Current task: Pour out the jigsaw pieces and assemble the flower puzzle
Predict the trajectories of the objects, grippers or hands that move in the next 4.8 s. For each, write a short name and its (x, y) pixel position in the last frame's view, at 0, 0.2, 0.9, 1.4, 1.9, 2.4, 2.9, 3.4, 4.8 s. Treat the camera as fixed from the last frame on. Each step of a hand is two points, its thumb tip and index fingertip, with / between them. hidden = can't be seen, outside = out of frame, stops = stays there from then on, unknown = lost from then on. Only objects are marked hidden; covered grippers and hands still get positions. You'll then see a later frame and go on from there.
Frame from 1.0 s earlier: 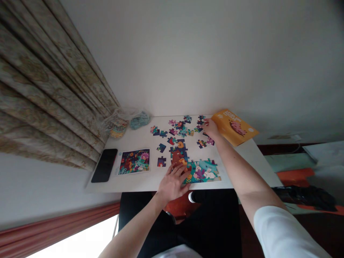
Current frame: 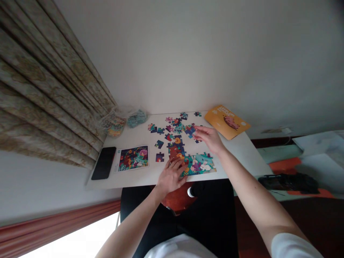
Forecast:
blue jigsaw piece: (190, 130) (191, 136) (197, 142) (197, 146) (198, 147) (196, 147) (194, 144) (194, 144) (186, 142)
right hand: (194, 131)/(192, 128) (195, 137)/(193, 132) (199, 140)/(196, 137) (198, 146)/(198, 141) (199, 147)/(199, 143) (198, 147)/(201, 144) (196, 147)/(199, 146) (195, 147)/(198, 147) (189, 144)/(187, 141)

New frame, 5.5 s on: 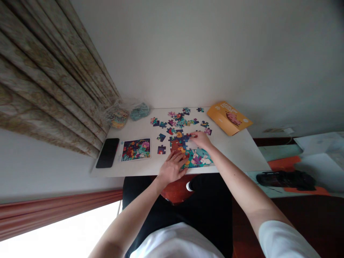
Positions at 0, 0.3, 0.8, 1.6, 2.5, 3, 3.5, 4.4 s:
blue jigsaw piece: (187, 137) (187, 137) (191, 136) (189, 144) (187, 146) (189, 144) stops
left hand: (187, 168)/(189, 160) (187, 168)/(189, 160) (187, 168)/(189, 160) (187, 168)/(189, 159) (189, 164)/(189, 156) (195, 170)/(192, 151) stops
right hand: (190, 138)/(188, 136) (190, 138)/(188, 136) (192, 138)/(192, 136) (189, 146)/(189, 143) (191, 154)/(187, 148) (197, 150)/(193, 146) (195, 153)/(189, 149) (199, 138)/(197, 131)

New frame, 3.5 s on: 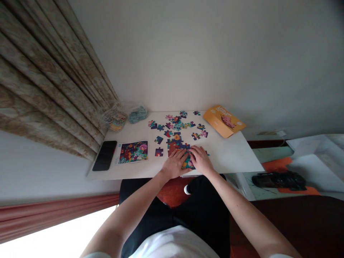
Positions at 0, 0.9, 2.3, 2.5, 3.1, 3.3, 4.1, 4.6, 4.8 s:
dark jigsaw piece with orange spots: (196, 136) (195, 137) (186, 139) stops
left hand: (191, 170)/(189, 154) (191, 170)/(189, 154) (191, 170)/(188, 154) (191, 170)/(188, 154) (191, 169)/(188, 155) (188, 160)/(188, 153) (187, 154)/(189, 149) stops
right hand: (191, 155)/(186, 151) (195, 140)/(194, 134) (184, 140)/(182, 138) (184, 140)/(183, 138) (212, 136)/(211, 136) (211, 136)/(210, 137) (204, 139)/(205, 134) stops

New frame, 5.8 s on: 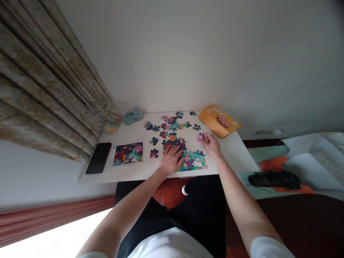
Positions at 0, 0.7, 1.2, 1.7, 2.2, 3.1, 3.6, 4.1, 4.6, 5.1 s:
light pink flower jigsaw piece: (164, 118) (164, 118) (164, 118) (164, 118) (164, 118) (179, 122) (193, 139) (202, 133) (200, 136) (197, 137)
magenta and dark purple jigsaw piece: (165, 127) (165, 127) (165, 127) (165, 127) (165, 127) (165, 127) (166, 126) (164, 125) (193, 144) (197, 145)
left hand: (184, 158)/(183, 151) (181, 159)/(182, 155) (182, 164)/(180, 153) (182, 164)/(181, 154) (181, 163)/(181, 154) (169, 143)/(171, 138) (168, 126)/(165, 123) (164, 126)/(162, 124) (190, 146)/(193, 141) (195, 152)/(196, 150)
right hand: (201, 139)/(202, 135) (200, 141)/(201, 137) (198, 142)/(198, 139) (201, 138)/(201, 138) (175, 123)/(174, 122) (177, 123)/(180, 121) (191, 138)/(192, 137) (201, 132)/(201, 131) (199, 136)/(200, 134) (197, 137)/(198, 134)

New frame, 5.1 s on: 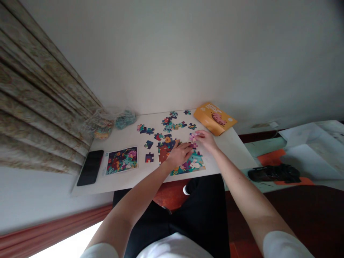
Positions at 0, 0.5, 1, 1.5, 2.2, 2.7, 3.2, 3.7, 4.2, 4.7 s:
left hand: (192, 152)/(193, 151) (193, 156)/(193, 150) (193, 157)/(193, 150) (193, 157)/(193, 150) (194, 158)/(194, 150) (192, 155)/(193, 150) (192, 147)/(191, 142) (192, 147)/(187, 143) (188, 148)/(191, 144) (194, 148)/(195, 147)
right hand: (193, 136)/(194, 134) (193, 139)/(191, 137) (192, 140)/(191, 137) (191, 143)/(192, 138) (192, 135)/(192, 133) (192, 135)/(192, 133) (195, 130)/(195, 129) (195, 131)/(196, 131) (197, 131)/(196, 130) (198, 131)/(199, 130)

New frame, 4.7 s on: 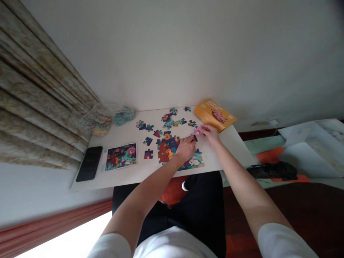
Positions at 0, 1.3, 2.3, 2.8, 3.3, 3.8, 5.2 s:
light pink flower jigsaw piece: (197, 132) (196, 132) (190, 135) (194, 132) (195, 131) (194, 130) (176, 134)
left hand: (194, 146)/(195, 144) (189, 142)/(192, 135) (188, 139)/(191, 133) (192, 138)/(195, 129) (195, 146)/(195, 141) (197, 152)/(196, 146) (175, 138)/(176, 131)
right hand: (198, 128)/(199, 127) (198, 130)/(198, 129) (197, 143)/(193, 135) (195, 132)/(195, 128) (195, 129)/(195, 125) (194, 128)/(194, 124) (182, 136)/(183, 136)

